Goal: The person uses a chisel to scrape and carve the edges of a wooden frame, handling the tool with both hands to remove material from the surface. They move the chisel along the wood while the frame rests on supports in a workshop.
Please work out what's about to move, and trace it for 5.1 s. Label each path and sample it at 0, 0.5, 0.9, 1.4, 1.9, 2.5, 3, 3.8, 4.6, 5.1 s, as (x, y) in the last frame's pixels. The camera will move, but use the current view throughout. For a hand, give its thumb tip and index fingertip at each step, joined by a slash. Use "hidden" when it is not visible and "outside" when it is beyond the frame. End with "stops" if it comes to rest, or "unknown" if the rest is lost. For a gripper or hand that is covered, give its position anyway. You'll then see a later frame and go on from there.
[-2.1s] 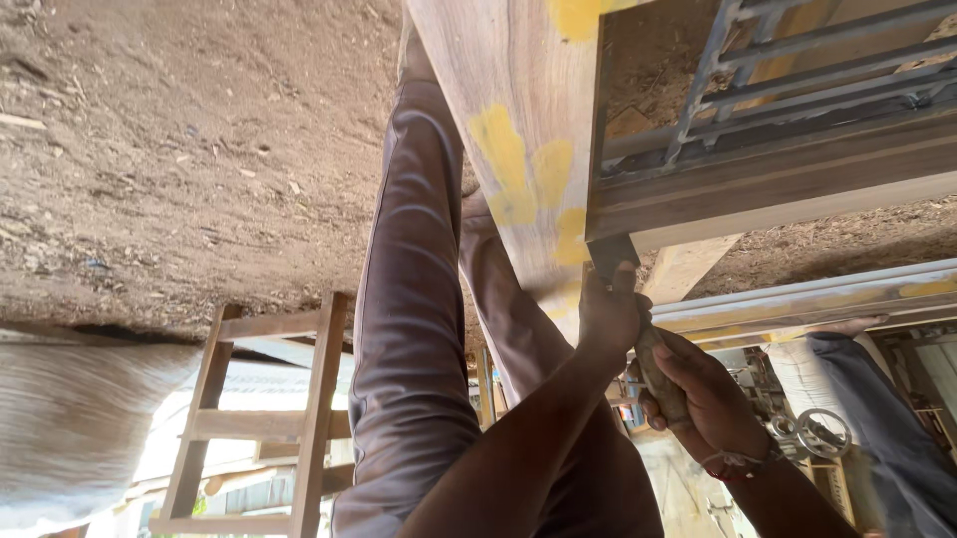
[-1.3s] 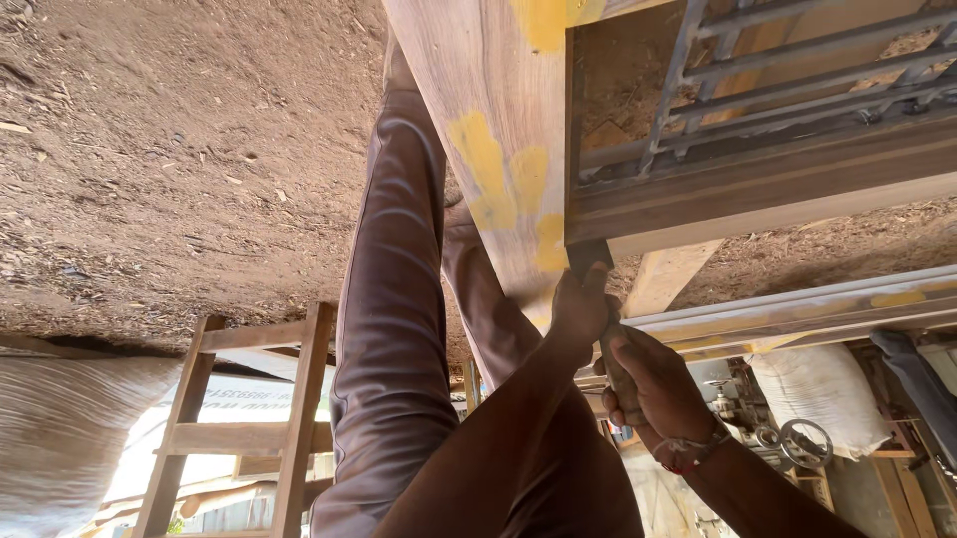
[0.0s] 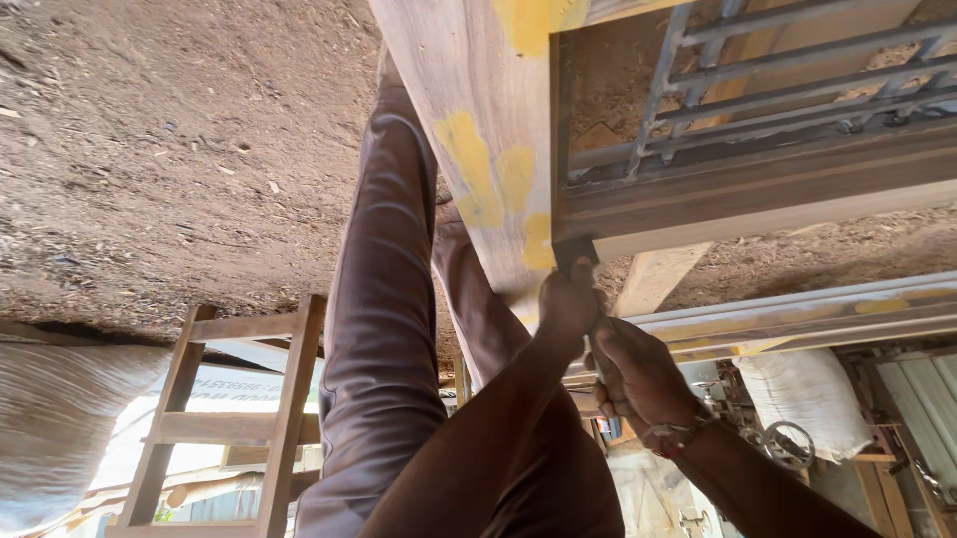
wide-blade chisel with wooden handle: (595, 323) (610, 311) (591, 321) (601, 329) (596, 317) (589, 299) (595, 310) (583, 267) (596, 274) (598, 260)
left hand: (585, 257)/(592, 282) (601, 255)/(588, 255) (584, 252)/(592, 279) (582, 246)/(588, 273) (579, 244)/(586, 272) (583, 238)/(593, 270) (580, 225)/(588, 260) (598, 233)/(571, 233) (598, 227)/(577, 252) (601, 204)/(577, 230)
right hand: (604, 334)/(589, 343) (621, 323)/(600, 318) (601, 323)/(586, 333) (610, 327)/(589, 334) (604, 315)/(588, 325) (601, 305)/(590, 320) (604, 305)/(589, 316) (643, 290)/(605, 273) (632, 284)/(612, 280) (635, 270)/(607, 268)

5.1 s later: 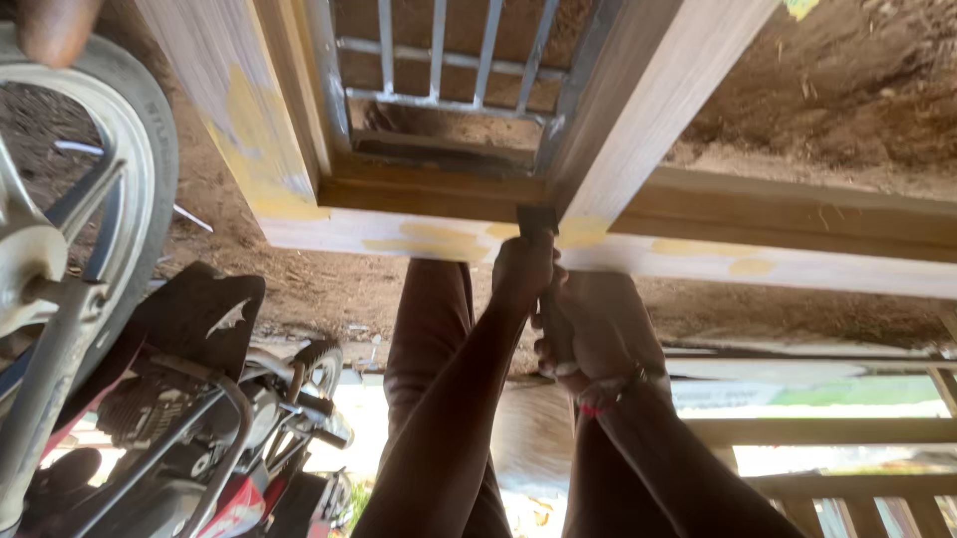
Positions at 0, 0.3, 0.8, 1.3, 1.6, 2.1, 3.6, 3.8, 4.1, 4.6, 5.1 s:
wide-blade chisel with wooden handle: (547, 290) (529, 292) (552, 293) (548, 297) (558, 289) (558, 286) (462, 203) (453, 204) (457, 210) (465, 203) (453, 222)
left hand: (542, 232)/(548, 260) (540, 237)/(547, 259) (554, 243)/(559, 268) (554, 239)/(558, 266) (550, 231)/(557, 258) (561, 232)/(566, 259) (522, 223)/(496, 208) (518, 225)/(492, 209) (514, 224)/(487, 213) (517, 222)/(495, 212) (522, 225)/(504, 210)
right hand: (560, 292)/(538, 301) (543, 303)/(519, 313) (567, 311)/(545, 319) (561, 309)/(537, 322) (569, 293)/(546, 301) (577, 288)/(555, 300) (724, 144)/(741, 128) (716, 144)/(722, 134) (709, 137)/(733, 127) (695, 151)/(705, 128) (711, 143)/(711, 122)

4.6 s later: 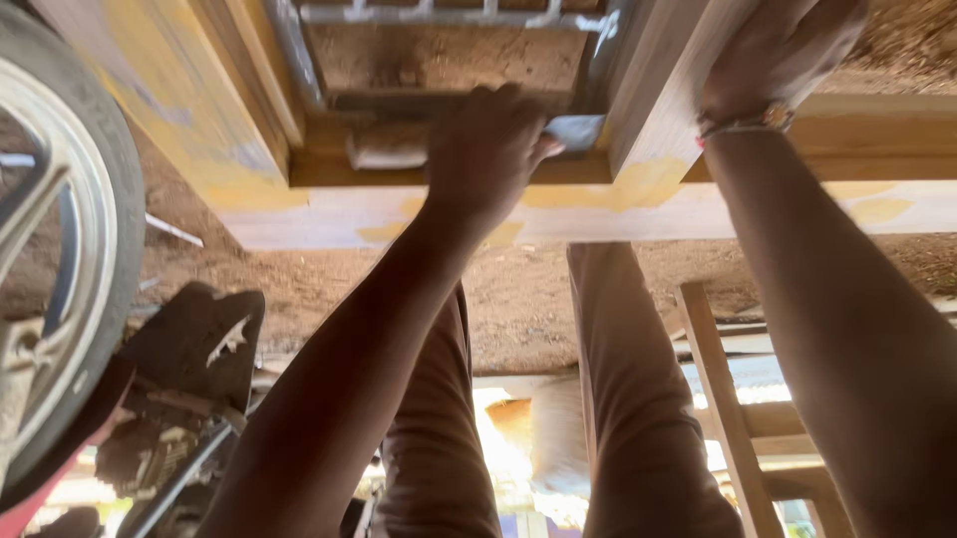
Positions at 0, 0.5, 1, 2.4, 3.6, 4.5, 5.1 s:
wide-blade chisel with wooden handle: (476, 140) (463, 170) (497, 141) (504, 154) (491, 173) (492, 150) (513, 144)
left hand: (551, 157)/(519, 148) (558, 161)/(530, 143) (568, 164)/(545, 145) (579, 196)/(599, 158) (590, 194)/(610, 163) (608, 194)/(618, 163) (632, 178)/(627, 160)

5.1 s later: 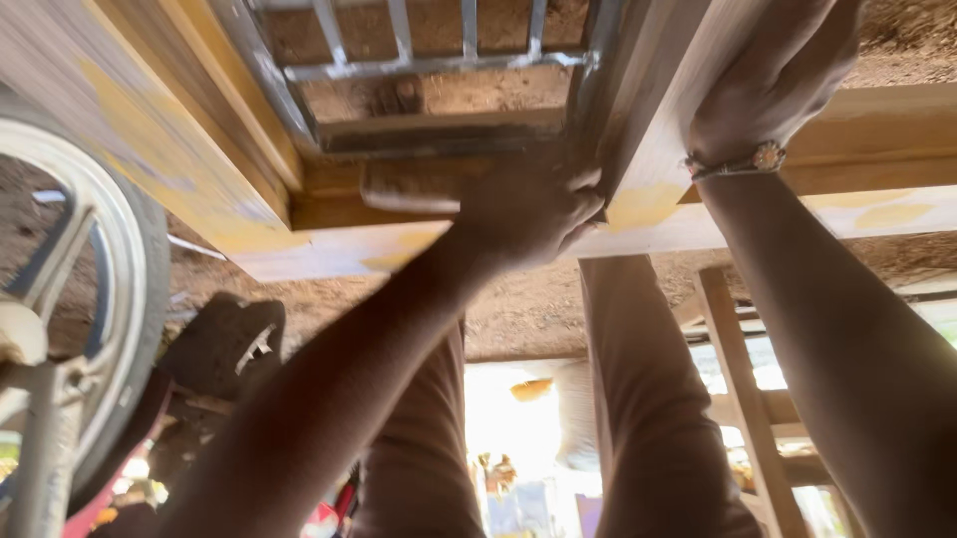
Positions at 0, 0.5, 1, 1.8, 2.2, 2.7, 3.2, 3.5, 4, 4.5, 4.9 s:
wide-blade chisel with wooden handle: (483, 191) (459, 304) (559, 390) (548, 372) (524, 348) (497, 331) (512, 344) (505, 319) (503, 324) (479, 302) (484, 303)
left hand: (597, 221)/(592, 203) (486, 284)/(467, 261) (509, 315)/(557, 293) (519, 311)/(563, 320) (495, 294)/(538, 312) (489, 304)/(511, 292) (500, 236)/(511, 276) (525, 243)/(527, 268) (512, 238)/(496, 269) (489, 234)/(485, 265) (494, 234)/(490, 264)
right hand: (822, 23)/outside (788, 30)/outside (615, 313)/(590, 327) (517, 409)/(536, 350) (496, 370)/(507, 320) (480, 380)/(499, 307) (503, 361)/(489, 309) (510, 326)/(499, 273) (504, 337)/(489, 283) (480, 323)/(468, 273) (488, 314)/(477, 270)

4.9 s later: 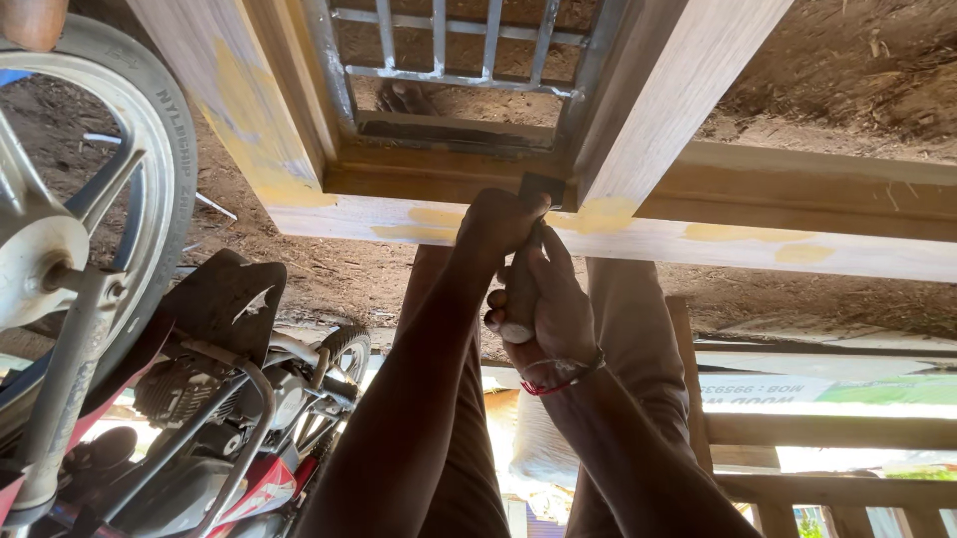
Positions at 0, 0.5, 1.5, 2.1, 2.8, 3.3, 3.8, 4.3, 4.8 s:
wide-blade chisel with wooden handle: (528, 257) (531, 248) (538, 247) (553, 258) (542, 253) (599, 308) (619, 303) (540, 280) (513, 275)
left hand: (541, 202)/(531, 231) (538, 197)/(528, 220) (538, 195)/(537, 227) (545, 202)/(540, 219) (542, 201)/(539, 225) (544, 214)/(527, 192) (468, 215)/(414, 173) (555, 316)/(544, 264) (517, 285)/(501, 247)
right hand: (539, 255)/(528, 225) (547, 248)/(530, 221) (546, 245)/(529, 221) (557, 246)/(538, 225) (550, 251)/(533, 229) (620, 344)/(598, 281) (639, 349)/(633, 285) (544, 318)/(549, 274) (512, 286)/(523, 256)

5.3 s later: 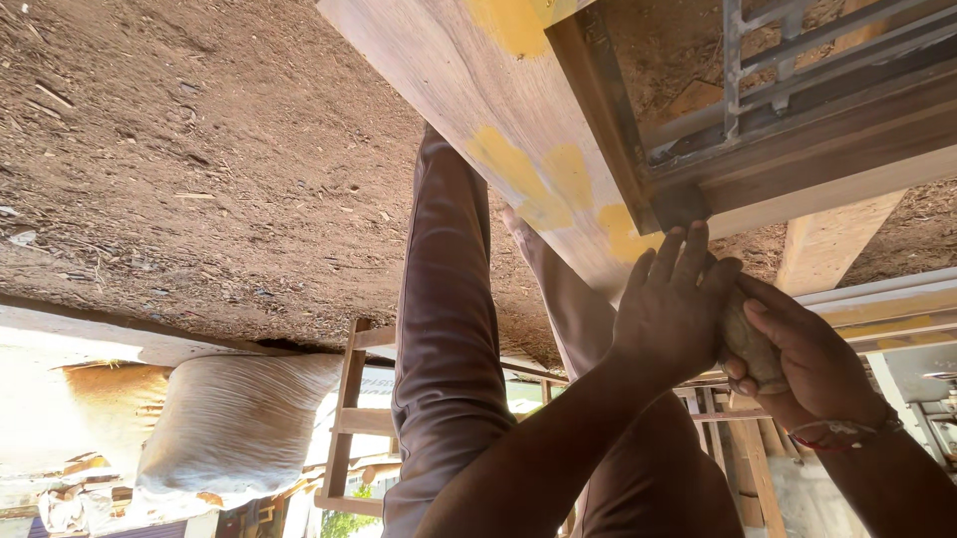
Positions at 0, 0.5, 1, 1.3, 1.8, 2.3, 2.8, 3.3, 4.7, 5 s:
wide-blade chisel with wooden handle: (722, 288) (709, 286) (686, 291) (714, 282) (704, 283) (703, 293) (685, 281) (725, 358) (718, 326) (713, 317)
left hand: (720, 327)/(729, 260) (702, 321)/(715, 262) (687, 317)/(708, 267) (695, 312)/(707, 272) (699, 325)/(717, 268) (692, 298)/(716, 251) (665, 290)/(695, 252) (653, 283)/(691, 199) (708, 281)/(704, 302) (693, 273)/(685, 292)
right hand: (754, 310)/(714, 280) (730, 296)/(697, 297) (707, 311)/(675, 276) (737, 303)/(694, 276) (723, 289)/(690, 276) (724, 296)/(684, 275) (705, 306)/(676, 271) (744, 382)/(705, 367) (749, 348)/(712, 326) (766, 343)/(724, 319)

